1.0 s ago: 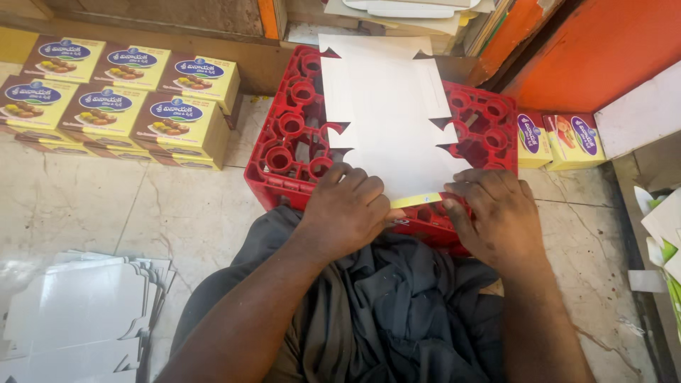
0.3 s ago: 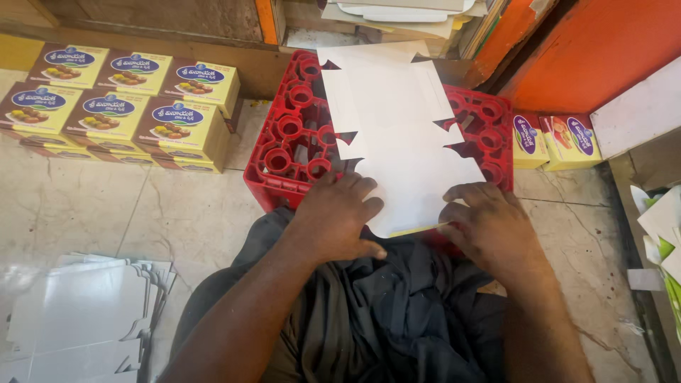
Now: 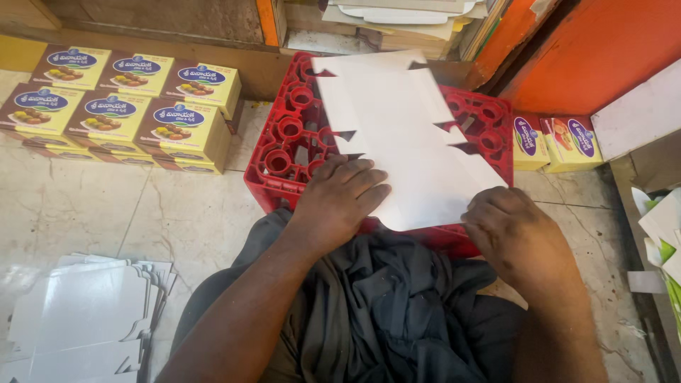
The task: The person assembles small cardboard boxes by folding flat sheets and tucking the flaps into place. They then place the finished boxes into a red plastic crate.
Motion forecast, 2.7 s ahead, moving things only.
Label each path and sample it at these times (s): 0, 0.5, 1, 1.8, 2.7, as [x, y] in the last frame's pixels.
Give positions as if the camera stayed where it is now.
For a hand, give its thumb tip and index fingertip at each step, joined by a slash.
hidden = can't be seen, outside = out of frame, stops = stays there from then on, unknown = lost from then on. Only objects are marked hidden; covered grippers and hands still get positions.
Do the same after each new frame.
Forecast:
flat white die-cut cardboard box sheet: [396, 140] [337, 144] [326, 142] [323, 144] [345, 151]
left hand: [371, 203]/[386, 189] [386, 220]/[386, 216] [388, 197]/[383, 192] [367, 184]/[356, 152] [353, 239]/[355, 191]
right hand: [468, 228]/[471, 221] [441, 233]/[430, 203] [427, 208]/[431, 204] [374, 236]/[401, 184] [376, 237]/[393, 185]

